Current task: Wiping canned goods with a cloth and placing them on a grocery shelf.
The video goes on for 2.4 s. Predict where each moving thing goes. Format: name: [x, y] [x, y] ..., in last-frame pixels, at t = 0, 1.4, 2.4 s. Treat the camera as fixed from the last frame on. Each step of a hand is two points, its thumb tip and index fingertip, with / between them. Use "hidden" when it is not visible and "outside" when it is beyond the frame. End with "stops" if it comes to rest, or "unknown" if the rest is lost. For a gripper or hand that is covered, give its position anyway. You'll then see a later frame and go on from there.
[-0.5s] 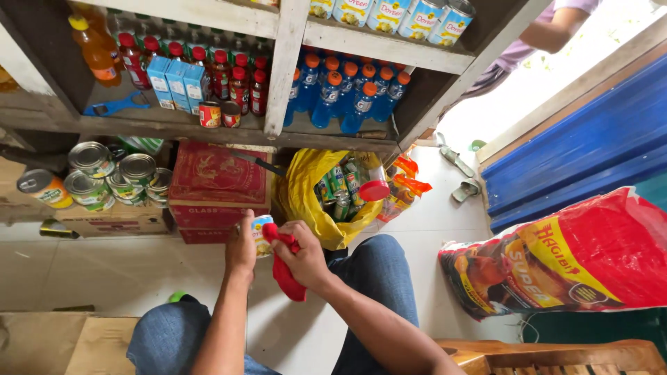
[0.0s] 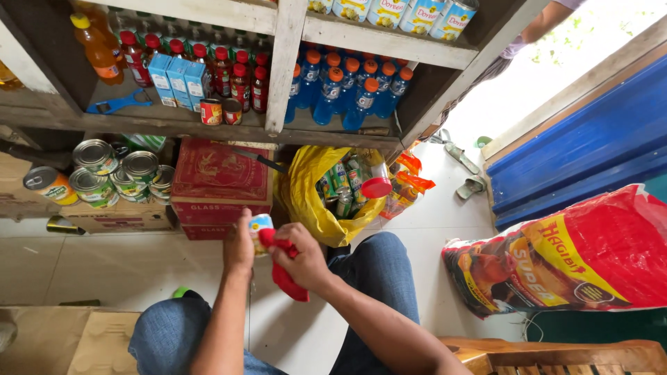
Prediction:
red cloth: [286, 269] [285, 266] [277, 248]
right hand: [268, 248]/[273, 238] [268, 238]/[278, 232] [278, 221]/[280, 209]

